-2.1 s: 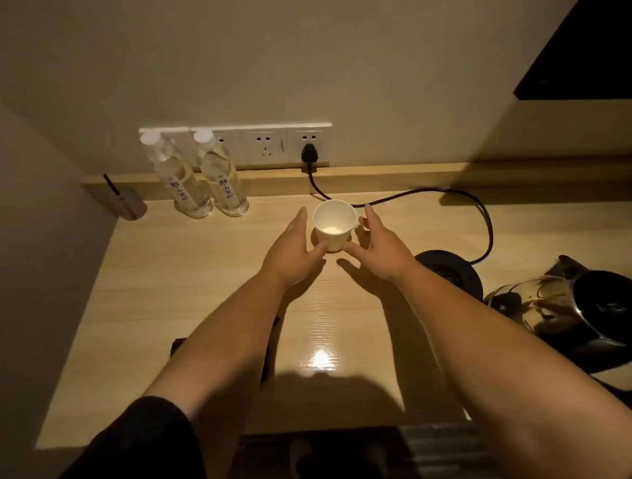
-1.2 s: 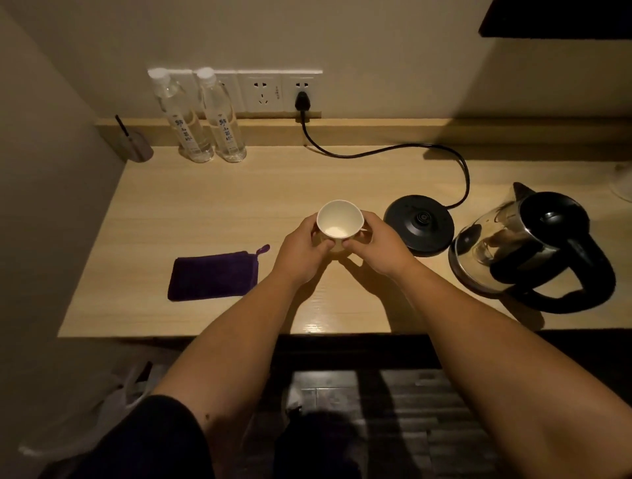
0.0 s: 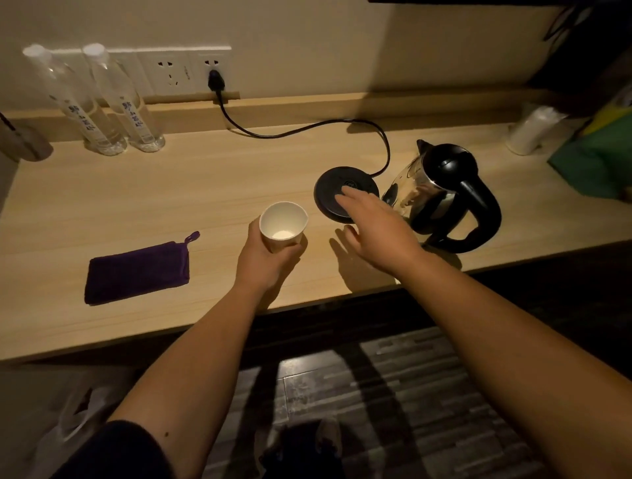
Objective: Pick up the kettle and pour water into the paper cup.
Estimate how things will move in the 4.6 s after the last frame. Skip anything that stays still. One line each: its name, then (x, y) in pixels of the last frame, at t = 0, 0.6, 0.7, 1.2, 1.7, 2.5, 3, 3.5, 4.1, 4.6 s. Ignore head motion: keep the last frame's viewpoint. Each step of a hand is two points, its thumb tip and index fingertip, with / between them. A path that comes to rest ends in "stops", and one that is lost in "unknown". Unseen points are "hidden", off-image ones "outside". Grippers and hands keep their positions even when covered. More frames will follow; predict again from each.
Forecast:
steel electric kettle with black handle: (439, 196) (433, 198) (432, 197) (433, 179) (370, 215) (374, 203) (376, 201) (376, 200) stops
right hand: (345, 226)/(336, 189) (460, 205)/(486, 191) (461, 202)/(485, 193) (474, 188)/(498, 169) (390, 206)/(385, 171) (349, 181)/(340, 153) (343, 178)/(334, 151) stops

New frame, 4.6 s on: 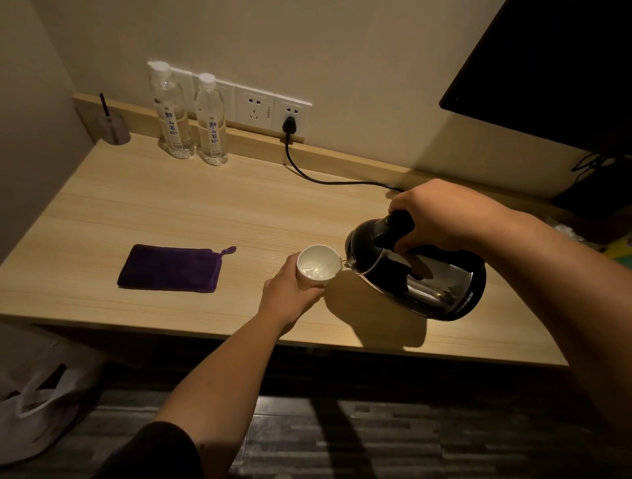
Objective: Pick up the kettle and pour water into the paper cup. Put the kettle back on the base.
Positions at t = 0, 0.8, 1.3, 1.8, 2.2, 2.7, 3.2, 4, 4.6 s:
white paper cup: (319, 266) (319, 266) (319, 268) (317, 267) (318, 268) (322, 269) (307, 213) (301, 169) (301, 170)
steel electric kettle with black handle: (414, 268) (400, 273) (427, 282) (457, 284) stops
left hand: (327, 287)/(306, 254) (326, 288)/(307, 254) (328, 288)/(308, 253) (323, 288)/(305, 255) (324, 290)/(305, 255) (318, 288)/(305, 254) (295, 230)/(298, 202) (292, 185)/(291, 163) (292, 186)/(290, 164)
right hand: (390, 243)/(388, 217) (402, 251)/(401, 224) (465, 287)/(484, 266) (490, 296)/(512, 290) (472, 302)/(515, 279) (331, 288)/(331, 260) (312, 229)/(316, 206) (306, 191)/(313, 167) (306, 194)/(313, 168)

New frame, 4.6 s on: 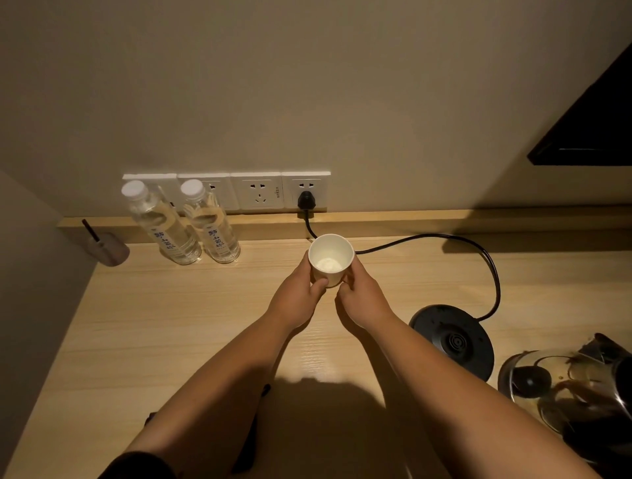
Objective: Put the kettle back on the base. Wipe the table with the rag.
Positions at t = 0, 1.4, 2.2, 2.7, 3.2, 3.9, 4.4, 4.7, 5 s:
steel electric kettle with black handle: (571, 400) (571, 400) (576, 384) (566, 363) (483, 314) (459, 307) (455, 305) (455, 316) (455, 316)
left hand: (323, 278)/(316, 247) (383, 423)/(348, 375) (383, 423)/(349, 376) (383, 423)/(350, 375) (383, 423)/(351, 374) (382, 423)/(350, 375) (382, 422)/(349, 375) (384, 424)/(351, 373) (374, 454)/(342, 396)
right hand: (342, 285)/(345, 247) (454, 436)/(453, 378) outside outside (592, 391)/(611, 374) (553, 379)/(569, 358) (550, 378)/(569, 351) (552, 394)/(604, 337) (445, 476)/(447, 414)

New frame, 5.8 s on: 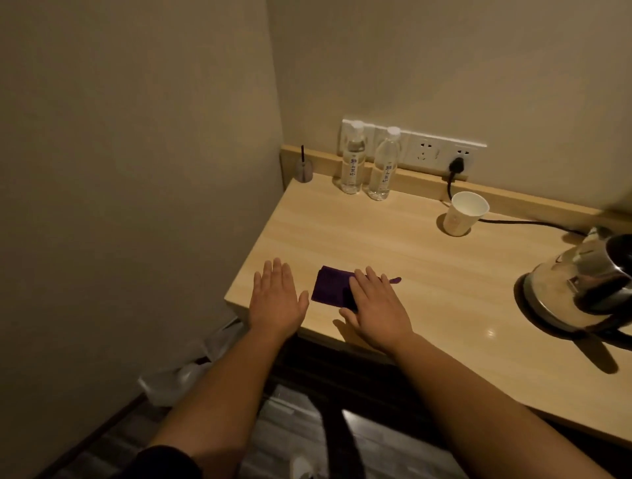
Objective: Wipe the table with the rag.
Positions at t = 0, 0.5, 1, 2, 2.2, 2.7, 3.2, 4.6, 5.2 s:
purple rag: (341, 287) (351, 288) (348, 323) (310, 243) (324, 310) (361, 248) (345, 206) (393, 214) (458, 366)
left hand: (305, 286)/(282, 258) (259, 262)/(233, 256) (258, 259)/(239, 263) (257, 259)/(241, 264) (257, 259)/(241, 266) (258, 260)/(240, 267) (258, 261)/(239, 265) (288, 273)/(268, 260) (291, 273)/(268, 261)
right hand: (340, 308)/(349, 282) (316, 299)/(323, 271) (337, 319)/(319, 302) (293, 255)/(285, 237) (305, 327)/(294, 303) (350, 229)/(342, 232) (328, 216)/(322, 199) (377, 222)/(373, 205) (442, 388)/(426, 350)

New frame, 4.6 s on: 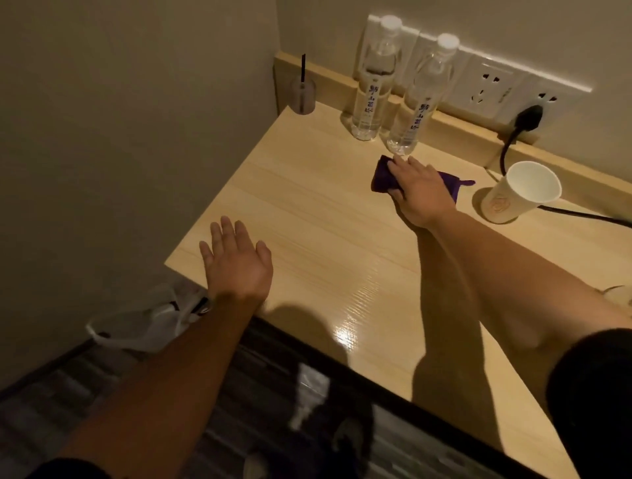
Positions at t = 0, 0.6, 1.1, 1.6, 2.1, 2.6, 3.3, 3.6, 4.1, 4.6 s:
purple rag: (416, 180) (459, 406) (570, 335) (503, 251) (536, 431) outside (287, 399) (310, 285) (302, 237) (295, 253)
left hand: (257, 243)/(233, 221) (260, 246)/(232, 223) (262, 247)/(233, 226) (261, 247)/(232, 224) (265, 247)/(235, 224) (266, 324)/(268, 295) (243, 380)/(270, 350) (248, 251)/(264, 241) (253, 240)/(275, 224) (241, 286)/(267, 245)
right hand: (392, 188)/(391, 164) (430, 431)/(421, 381) (596, 311)/(571, 301) (478, 262)/(476, 233) (498, 449)/(499, 401) outside (272, 406)/(295, 341) (360, 303)/(349, 289) (333, 260)/(337, 258) (295, 314)/(325, 282)

